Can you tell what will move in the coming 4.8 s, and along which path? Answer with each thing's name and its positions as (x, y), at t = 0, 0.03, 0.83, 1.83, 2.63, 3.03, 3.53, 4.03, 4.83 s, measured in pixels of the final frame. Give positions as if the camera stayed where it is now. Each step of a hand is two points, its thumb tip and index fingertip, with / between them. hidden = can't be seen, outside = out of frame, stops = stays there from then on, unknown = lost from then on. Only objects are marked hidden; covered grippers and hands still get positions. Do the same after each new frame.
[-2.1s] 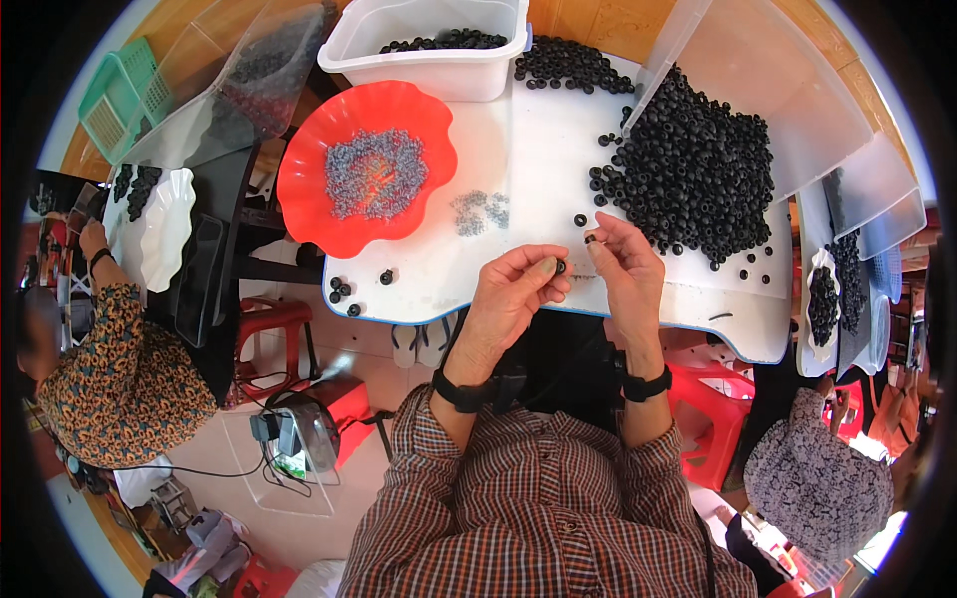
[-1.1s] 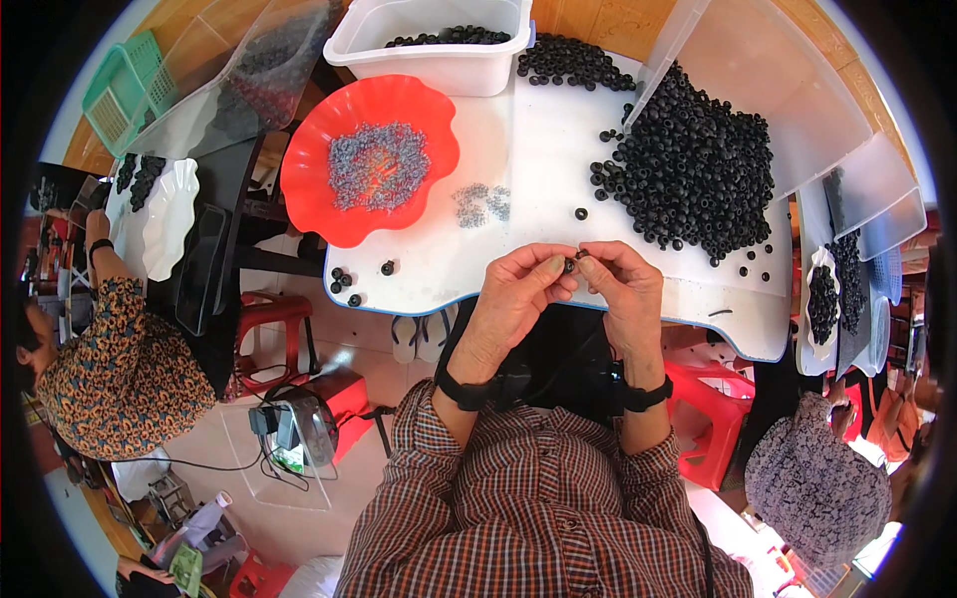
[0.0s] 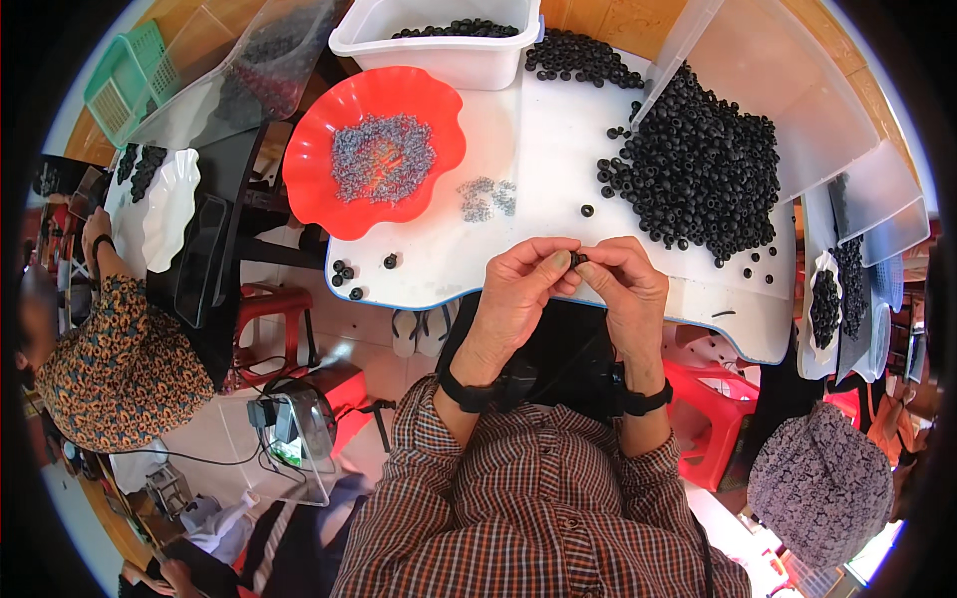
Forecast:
black plastic wheel: (573, 260) (572, 260) (572, 267) (567, 263) (543, 173) hidden hidden hidden hidden
black plastic wheel: hidden hidden hidden hidden hidden hidden hidden (606, 193) (592, 238)
left hand: (558, 256)/(573, 243) (559, 256)/(573, 243) (562, 260)/(573, 253) (549, 256)/(571, 247) (531, 158)/(549, 163) (469, 13)/(482, 23) (599, 186)/(593, 176) (601, 200)/(598, 184) (578, 264)/(587, 261)
right hand: (586, 267)/(586, 253) (586, 267)/(585, 253) (582, 271)/(586, 260) (588, 278)/(588, 264) (596, 266)/(594, 254) (597, 260)/(595, 251) (604, 258)/(604, 249) (616, 257)/(616, 246) (594, 275)/(594, 263)

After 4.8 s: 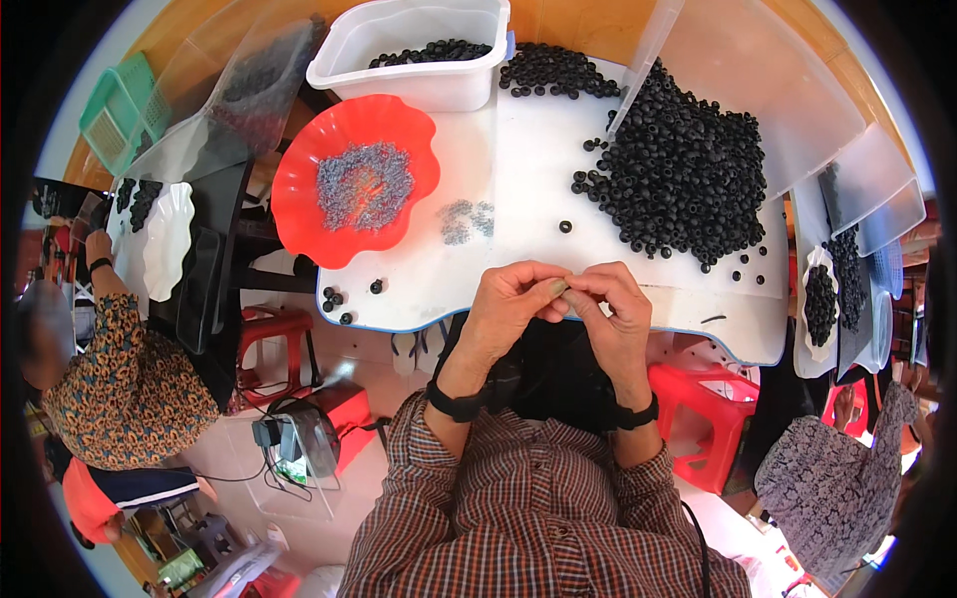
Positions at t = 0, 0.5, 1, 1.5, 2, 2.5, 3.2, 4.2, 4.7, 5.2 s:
black plastic wheel: (572, 252) (562, 285) (558, 282) (561, 286) (535, 279) (481, 273) (472, 268) (420, 271) (429, 270) (458, 276)
left hand: (558, 280)/(568, 276) (554, 276)/(562, 276) (551, 271)/(560, 275) (554, 277)/(561, 280) (529, 272)/(541, 270) (470, 268)/(485, 259) (458, 264)/(473, 255) (402, 270)/(420, 257) (413, 270)/(428, 256) (444, 273)/(459, 261)
right hand: (574, 291)/(573, 279) (566, 288)/(571, 278) (570, 285)/(579, 273) (564, 291)/(572, 279) (586, 257)/(590, 247) (584, 251)/(585, 239) (500, 236)/(501, 223) (455, 277)/(458, 270) (467, 281)/(467, 274) (485, 282)/(487, 269)

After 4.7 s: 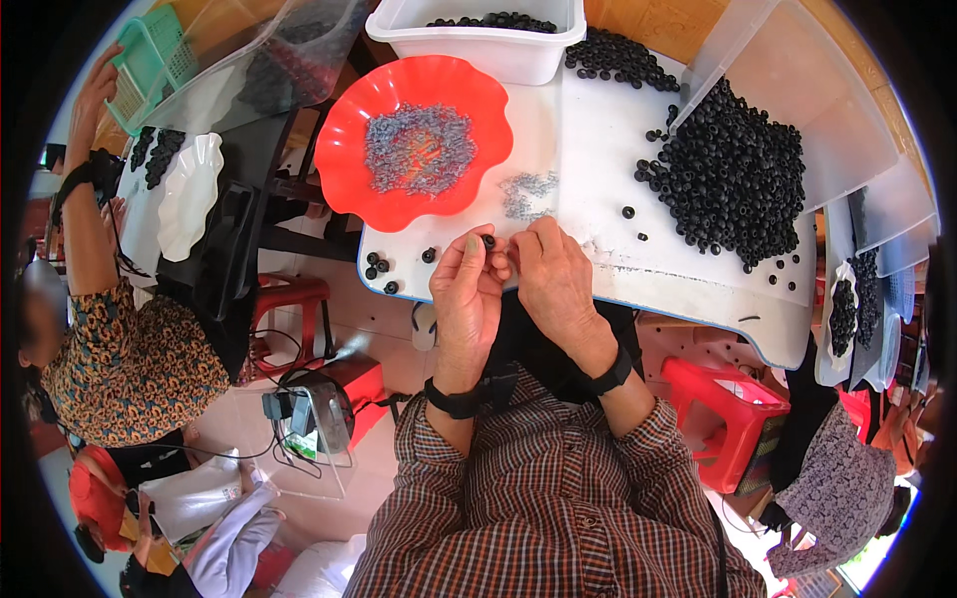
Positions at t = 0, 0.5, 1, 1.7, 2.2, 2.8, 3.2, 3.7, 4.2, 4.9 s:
black plastic wheel: (487, 242) (519, 251) (542, 261) (565, 279) (592, 290) (596, 285) (594, 286) (591, 282) (598, 276) (609, 267)
small black plastic cap: (643, 236) (643, 236) (643, 236) (643, 236) (643, 236) (643, 236) (643, 236) (643, 236) (642, 235) (644, 262)
left hand: (471, 241)/(487, 228) (506, 247)/(520, 236) (529, 255)/(546, 246) (557, 273)/(569, 265) (584, 283)/(600, 275) (584, 278)/(600, 270) (585, 277)/(597, 269) (581, 273)/(596, 267) (583, 272)/(594, 266) (600, 257)/(613, 251)
right hand: (524, 257)/(526, 251) (545, 260)/(548, 248) (562, 264)/(569, 249) (579, 282)/(583, 260) (603, 290)/(604, 274) (615, 279)/(613, 264) (611, 284)/(615, 264) (621, 281)/(625, 265) (646, 246)/(646, 234) (644, 266)/(641, 251)

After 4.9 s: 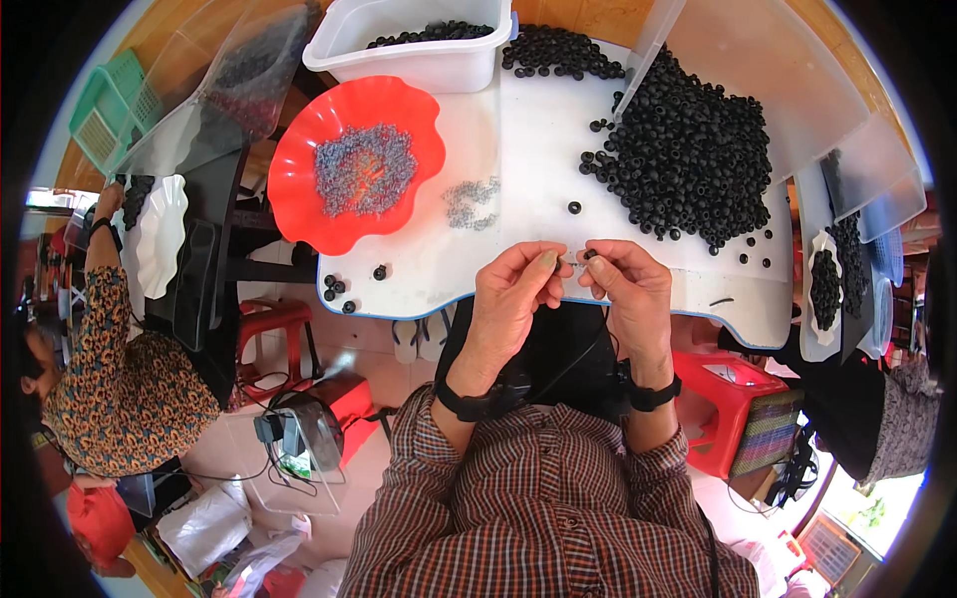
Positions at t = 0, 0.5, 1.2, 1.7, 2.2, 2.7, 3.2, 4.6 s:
left hand: (546, 256)/(561, 248) (546, 256)/(568, 245) (555, 263)/(571, 251) (555, 262)/(567, 249) (555, 265)/(562, 253) (555, 266)/(565, 252) (540, 256)/(559, 247) (465, 225)/(462, 221)
right hand: (594, 260)/(590, 245) (586, 272)/(588, 258) (581, 273)/(582, 260) (580, 275)/(581, 262) (575, 279)/(576, 269) (579, 283)/(578, 267) (581, 278)/(579, 266) (587, 249)/(584, 239)

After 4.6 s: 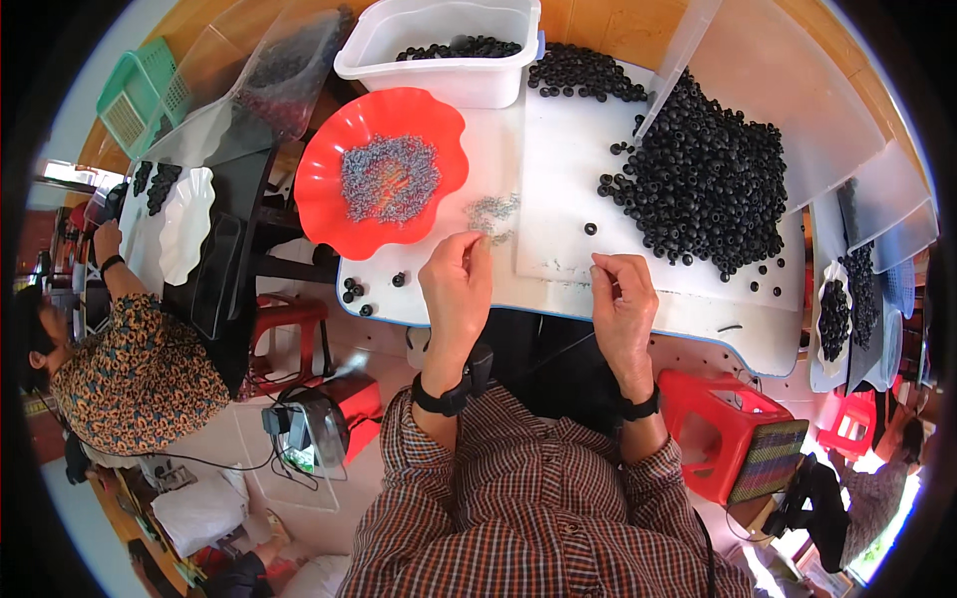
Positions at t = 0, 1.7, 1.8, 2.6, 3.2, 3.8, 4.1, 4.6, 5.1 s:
small tangled metal springs: hidden (541, 268) (542, 268) (545, 271) (546, 267) hidden hidden hidden (560, 293)
left hand: (485, 240)/(482, 235) (531, 268)/(533, 261) (533, 269)/(535, 260) (538, 267)/(536, 270) (527, 263)/(539, 261) (523, 264)/(532, 262) (524, 267)/(531, 264) (543, 277)/(545, 273) (557, 271)/(563, 273)
right hand: (601, 270)/(599, 260) (555, 266)/(542, 273) (557, 267)/(543, 273) (551, 278)/(548, 278) (559, 278)/(555, 271) (566, 248)/(570, 245) (560, 259)/(567, 258) (558, 279)/(550, 289) (569, 283)/(568, 286)

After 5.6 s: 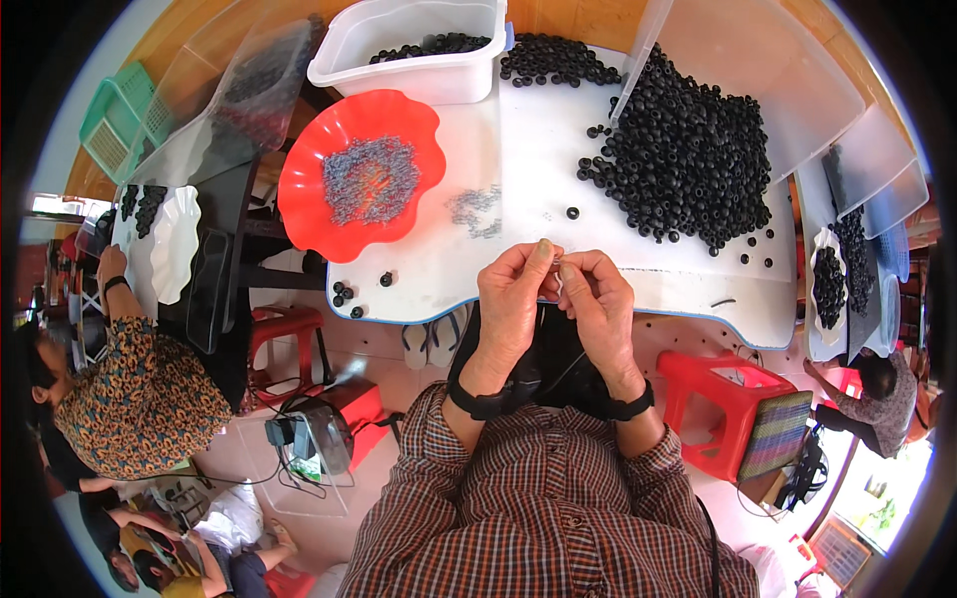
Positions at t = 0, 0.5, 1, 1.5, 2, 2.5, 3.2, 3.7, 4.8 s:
black plastic wheel: (573, 212) (573, 212) (574, 214) (578, 230) (572, 242) (574, 252) (575, 262) hidden (574, 266)
left hand: (544, 246)/(559, 254) (554, 250)/(561, 254) (573, 220)/(569, 204) (575, 240)/(584, 217) (558, 240)/(575, 230) (562, 247)/(578, 242) (566, 254)/(578, 254) stops
right hand: (567, 269)/(564, 269) (570, 265)/(567, 268) (603, 255)/(601, 259) (614, 254)/(612, 258) (601, 261)/(602, 262) (593, 262)/(594, 263) (586, 268)/(592, 272) (582, 270)/(584, 273) (636, 242)/(640, 225)

